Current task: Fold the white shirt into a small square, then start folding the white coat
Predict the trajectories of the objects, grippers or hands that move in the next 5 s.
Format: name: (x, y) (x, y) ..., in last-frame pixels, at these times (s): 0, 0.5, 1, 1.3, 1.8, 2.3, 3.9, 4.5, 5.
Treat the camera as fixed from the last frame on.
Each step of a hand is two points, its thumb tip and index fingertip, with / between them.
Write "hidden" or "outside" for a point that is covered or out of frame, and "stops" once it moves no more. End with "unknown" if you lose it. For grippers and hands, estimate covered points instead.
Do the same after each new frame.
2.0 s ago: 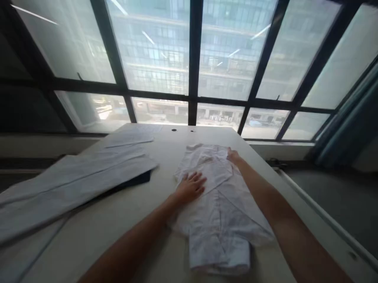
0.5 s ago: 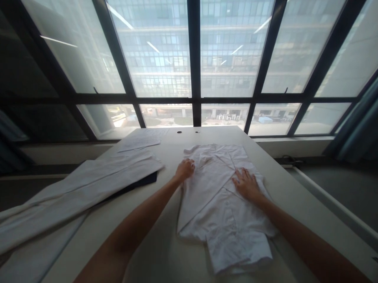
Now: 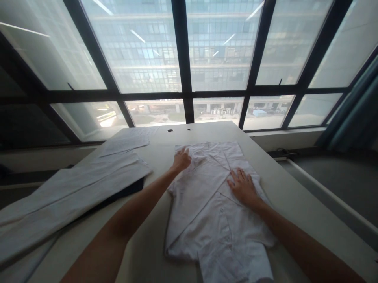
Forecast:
white shirt: (216, 200) (214, 198) (213, 192) stops
white coat: (70, 198) (70, 198) (70, 198) (70, 198) (9, 238) outside outside stops
dark navy cloth: (126, 191) (126, 191) (126, 191) (126, 191) (112, 184) (119, 173) hidden hidden hidden
left hand: (189, 158)/(188, 150) (186, 185)/(183, 174) (179, 176)/(180, 169) (154, 181)/(158, 170) (115, 181)/(117, 173) (122, 176)/(119, 167) unknown
right hand: (229, 181)/(232, 171) (228, 180)/(231, 170) (226, 176)/(229, 167) (226, 176)/(228, 167) (227, 176)/(229, 168) (227, 176)/(229, 169) (208, 193)/(202, 192) (221, 177)/(220, 172) (222, 179)/(220, 172)

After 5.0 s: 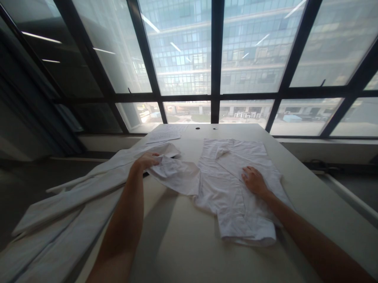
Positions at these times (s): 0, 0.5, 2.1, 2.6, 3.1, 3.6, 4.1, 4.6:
white coat: (103, 180) (104, 179) (140, 163) stops
left hand: (161, 164)/(160, 157) (174, 152)/(174, 148) (216, 177)/(217, 169) (216, 176)/(217, 168) (215, 175)/(216, 168) (214, 177)/(216, 168) (215, 178)/(214, 168) (225, 180)/(226, 172)

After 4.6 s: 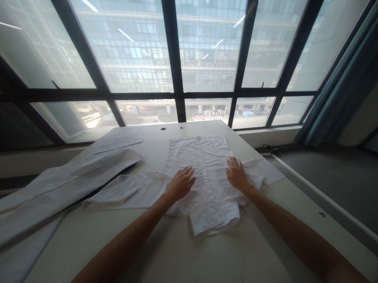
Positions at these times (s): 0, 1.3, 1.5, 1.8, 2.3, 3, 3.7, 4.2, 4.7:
left hand: (193, 179)/(194, 171) (211, 223)/(220, 198) (207, 190)/(211, 179) (200, 187)/(202, 177) (201, 187)/(200, 175) (201, 187)/(200, 175) (183, 180)/(181, 171) (201, 188)/(202, 176) (203, 193)/(207, 182)
right hand: (229, 169)/(228, 160) (234, 221)/(220, 195) (215, 187)/(212, 175) (201, 183)/(201, 173) (230, 173)/(232, 164) (213, 186)/(210, 174) (224, 177)/(223, 169) (218, 179)/(216, 169) (214, 195)/(206, 181)

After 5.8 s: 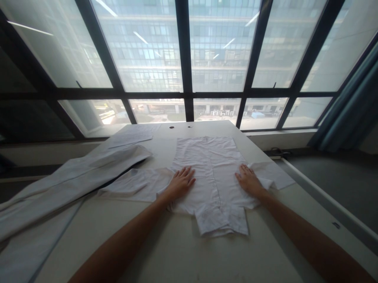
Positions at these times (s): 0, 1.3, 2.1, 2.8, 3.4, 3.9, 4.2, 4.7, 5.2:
white shirt: (211, 179) (212, 188) stops
left hand: (194, 179)/(194, 171) (195, 189)/(194, 178) (191, 167)/(186, 160) (205, 177)/(207, 168) (205, 176)/(206, 168) (205, 176)/(206, 168) (205, 176)/(206, 168) (205, 176)/(206, 168) (186, 167)/(182, 161)
right hand: (237, 175)/(240, 167) (230, 187)/(227, 176) (230, 186)/(228, 176) (204, 171)/(203, 164) (229, 158)/(231, 152) (217, 165)/(219, 158) (232, 160)/(235, 155) stops

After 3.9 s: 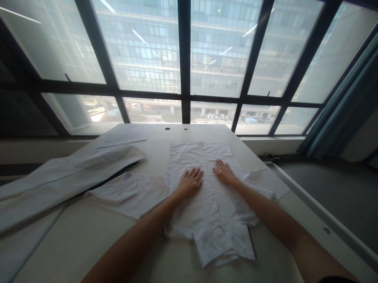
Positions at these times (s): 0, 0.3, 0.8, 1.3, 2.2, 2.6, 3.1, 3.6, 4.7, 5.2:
left hand: (201, 181)/(203, 172) (202, 181)/(203, 172) (201, 181)/(203, 172) (182, 171)/(178, 165) (194, 176)/(194, 168) unknown
right hand: (214, 169)/(216, 162) (229, 165)/(231, 160) (229, 166)/(230, 160) (228, 166)/(230, 160) (228, 166)/(230, 161) (228, 166)/(230, 161) (228, 166)/(229, 161) (228, 166)/(230, 161) (227, 164)/(227, 158) (214, 172)/(214, 166)

